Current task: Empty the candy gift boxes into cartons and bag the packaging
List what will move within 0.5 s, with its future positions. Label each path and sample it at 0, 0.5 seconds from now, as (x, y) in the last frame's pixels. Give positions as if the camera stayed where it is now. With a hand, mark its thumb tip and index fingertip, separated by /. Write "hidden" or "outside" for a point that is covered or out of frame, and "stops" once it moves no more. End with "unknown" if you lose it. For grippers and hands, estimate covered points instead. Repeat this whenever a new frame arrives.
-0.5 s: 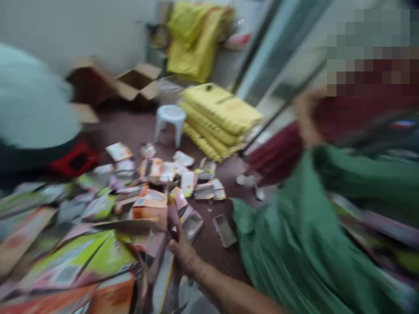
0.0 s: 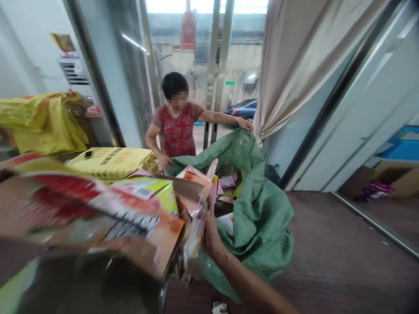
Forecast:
bundle of empty candy boxes and packaging: (115, 222) (233, 177)
right hand: (205, 211)/(201, 194) (265, 194)/(270, 192)

